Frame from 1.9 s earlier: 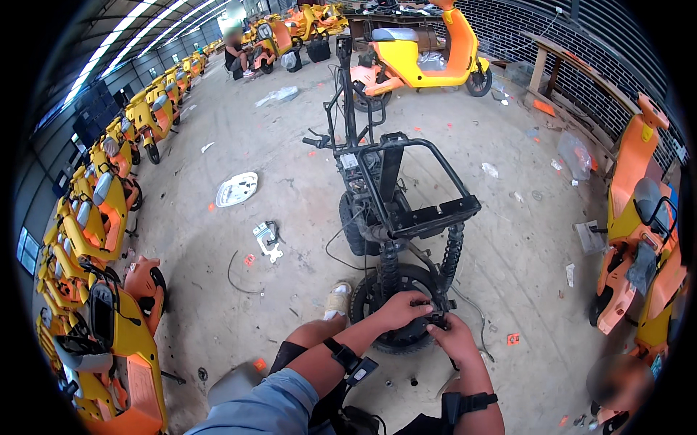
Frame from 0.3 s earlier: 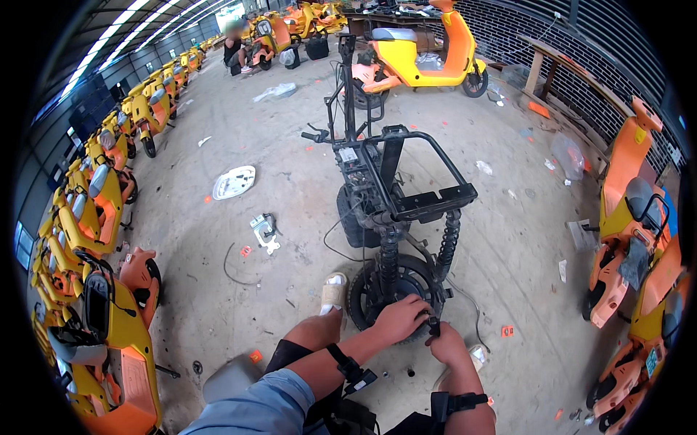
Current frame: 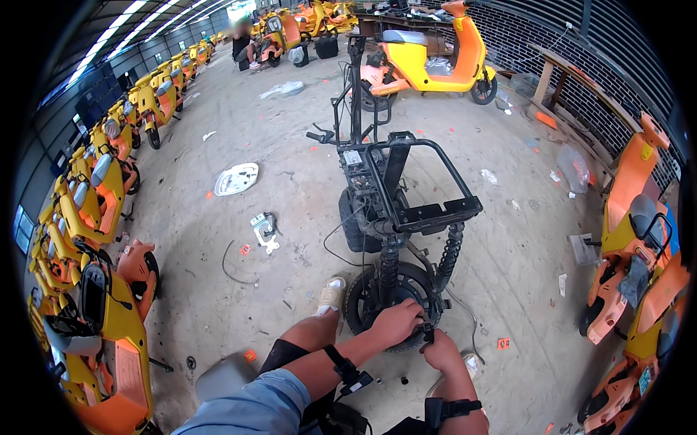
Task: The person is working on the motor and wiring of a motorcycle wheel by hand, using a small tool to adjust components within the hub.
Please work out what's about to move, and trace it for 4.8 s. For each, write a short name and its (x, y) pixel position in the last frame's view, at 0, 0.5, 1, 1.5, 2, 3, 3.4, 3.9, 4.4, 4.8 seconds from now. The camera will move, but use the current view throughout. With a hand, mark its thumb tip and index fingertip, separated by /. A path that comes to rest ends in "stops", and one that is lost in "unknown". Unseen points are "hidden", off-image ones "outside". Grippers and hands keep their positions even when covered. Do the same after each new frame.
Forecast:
small black hand tool: (429, 335) (434, 319) (428, 330) (424, 346) (423, 345) (444, 317) (435, 335) (432, 340) (429, 334) (433, 316)
left hand: (420, 322)/(419, 315) (428, 304)/(428, 293) (423, 313)/(423, 307) (417, 327)/(418, 323) (414, 323)/(414, 321) (431, 297)/(428, 291) (429, 315)/(427, 309) (422, 328)/(417, 323) (418, 322)/(411, 319) (425, 306)/(416, 303)
right hand: (426, 348)/(430, 339) (433, 330)/(436, 324) (430, 342)/(426, 337) (424, 358)/(422, 353) (420, 358)/(421, 352) (441, 334)/(442, 325) (431, 345)/(430, 339) (427, 344)/(428, 348) (427, 335)/(430, 341) (433, 320)/(438, 325)

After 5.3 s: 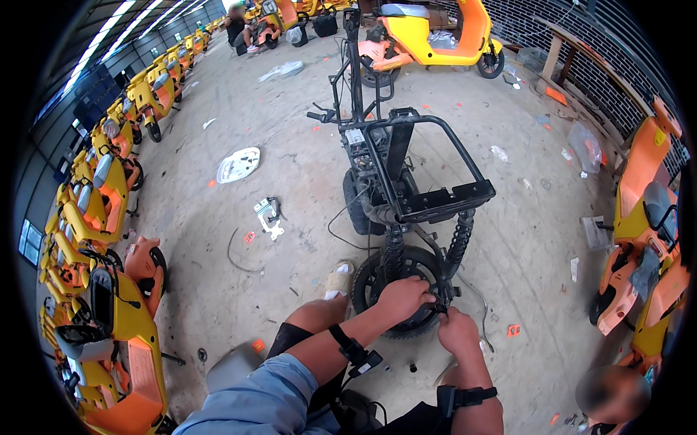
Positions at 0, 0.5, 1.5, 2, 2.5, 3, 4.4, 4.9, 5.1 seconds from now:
small black hand tool: (441, 310) (435, 332) (443, 314) (444, 300) (437, 318) (433, 328) (441, 304) (446, 317) (446, 322)
left hand: (433, 299)/(422, 295) (425, 325)/(416, 318) (432, 306)/(425, 296) (431, 295)/(423, 287) (419, 314)/(415, 306) (419, 322)/(414, 315) (426, 292)/(424, 287) (437, 315)/(432, 312) (438, 316)/(433, 315)
right hand: (442, 316)/(448, 319) (436, 338)/(440, 340) (440, 313)/(442, 323) (442, 299)/(445, 309) (433, 319)/(438, 330) (430, 329)/(436, 340) (434, 304)/(443, 314) (441, 318)/(443, 332) (442, 323)/(443, 335)

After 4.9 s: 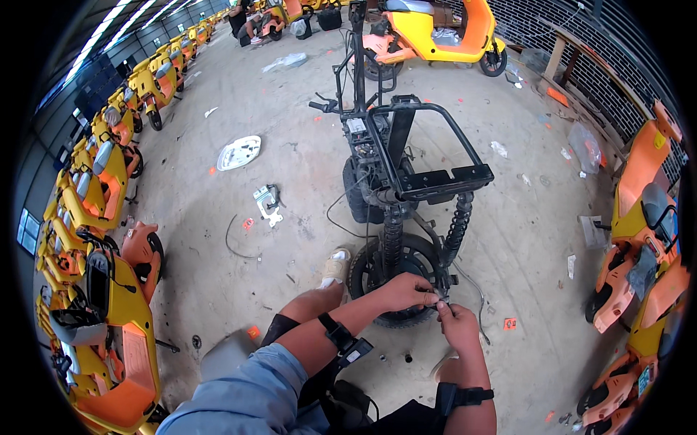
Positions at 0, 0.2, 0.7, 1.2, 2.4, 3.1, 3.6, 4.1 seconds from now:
small black hand tool: (445, 303) (445, 309) (446, 300) (453, 276) (437, 308) stops
left hand: (436, 300)/(431, 298) (437, 302)/(432, 301) (438, 295)/(436, 292) (445, 270)/(444, 267) (431, 301)/(436, 295) (427, 304)/(429, 299) (425, 300)/(428, 293) (427, 297)/(429, 291)
right hand: (440, 304)/(442, 319) (441, 309)/(441, 322) (441, 302)/(441, 317) (448, 277)/(447, 295) (433, 309)/(430, 326) (428, 311)/(426, 328) (426, 310)/(426, 325) (429, 306)/(431, 321)

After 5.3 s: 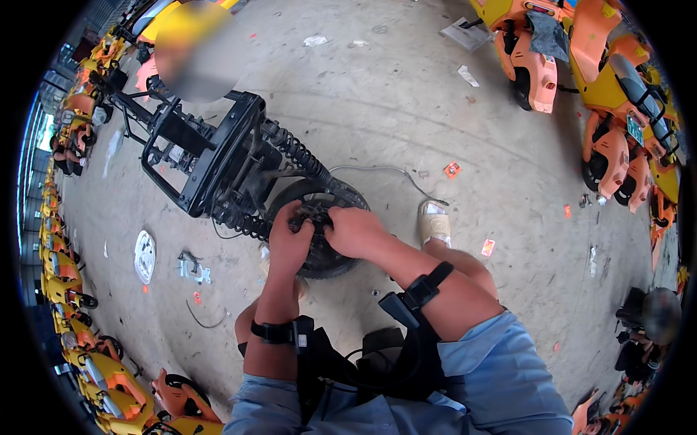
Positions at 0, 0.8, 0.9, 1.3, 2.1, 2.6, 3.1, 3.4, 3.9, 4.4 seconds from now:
small black hand tool: (325, 221) (340, 252) (340, 251) (339, 239) (335, 225) (347, 254) (329, 242) (321, 225) (331, 233) (344, 259)
left hand: (308, 222)/(298, 203) (322, 252)/(315, 243) (319, 250)/(313, 242) (316, 237)/(311, 232) (314, 225)/(310, 221) (325, 255)/(320, 251) (308, 244)/(304, 239) (298, 226)/(294, 220) (305, 233)/(302, 229) (316, 253)/(313, 250)
right hand: (327, 229)/(336, 225) (341, 263)/(354, 254) (340, 261)/(353, 253) (337, 249)/(350, 239) (339, 233)/(351, 229) (353, 261)/(363, 256) (334, 250)/(345, 247) (324, 231)/(335, 230) (332, 240)/(344, 242) (337, 264)/(351, 271)

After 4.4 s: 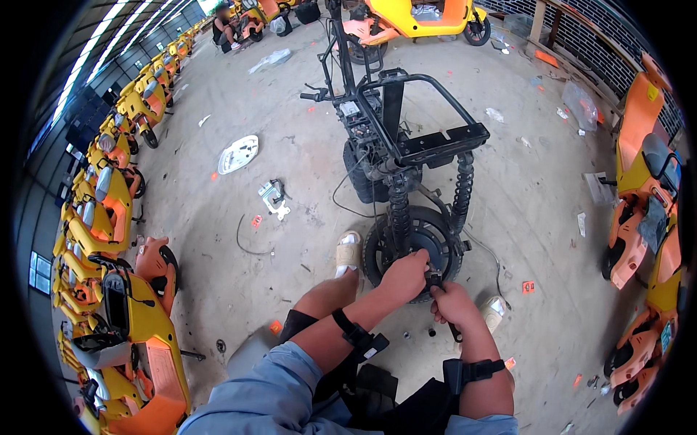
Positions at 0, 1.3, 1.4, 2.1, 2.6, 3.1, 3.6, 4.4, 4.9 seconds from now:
small black hand tool: (438, 286) (451, 248) (450, 250) (441, 267) (448, 248) (450, 242) (438, 263) (440, 271) (436, 255)
left hand: (425, 266)/(424, 263) (437, 237)/(434, 232) (437, 239)/(434, 234) (431, 257)/(432, 255) (435, 239)/(434, 235) (437, 233)/(435, 228) (425, 256)/(424, 250) (428, 259)/(427, 253) (425, 243)/(424, 238)
right hand: (432, 286)/(433, 299) (447, 248)/(450, 268) (446, 249)/(450, 269) (441, 267)/(445, 285) (447, 247)/(449, 268) (448, 242)/(450, 262) (437, 263)/(440, 282) (435, 272)/(441, 286) (434, 262)/(440, 270)

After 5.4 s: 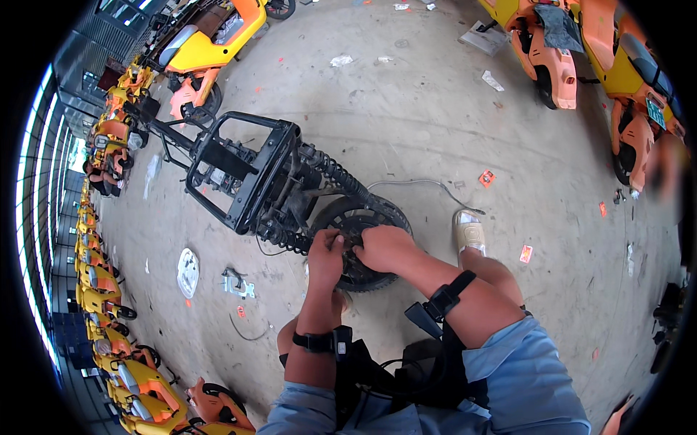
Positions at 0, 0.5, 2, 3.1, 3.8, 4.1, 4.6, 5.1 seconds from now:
small black hand tool: (357, 244) (369, 265) (360, 249) (359, 265) (339, 230) (341, 237) (352, 267) (356, 268)
left hand: (339, 239)/(338, 233) (351, 258)/(349, 253) (334, 248)/(334, 243) (326, 250)/(333, 252) (314, 224)/(317, 226) (316, 230)/(318, 231) (319, 252)/(325, 252) (322, 253)/(330, 253)
right hand: (359, 251)/(372, 250) (372, 272)/(383, 270) (350, 258)/(372, 255) (348, 275)/(374, 276) (326, 237)/(351, 246) (328, 244)/(352, 250) (341, 278)/(364, 277) (345, 279)/(366, 279)

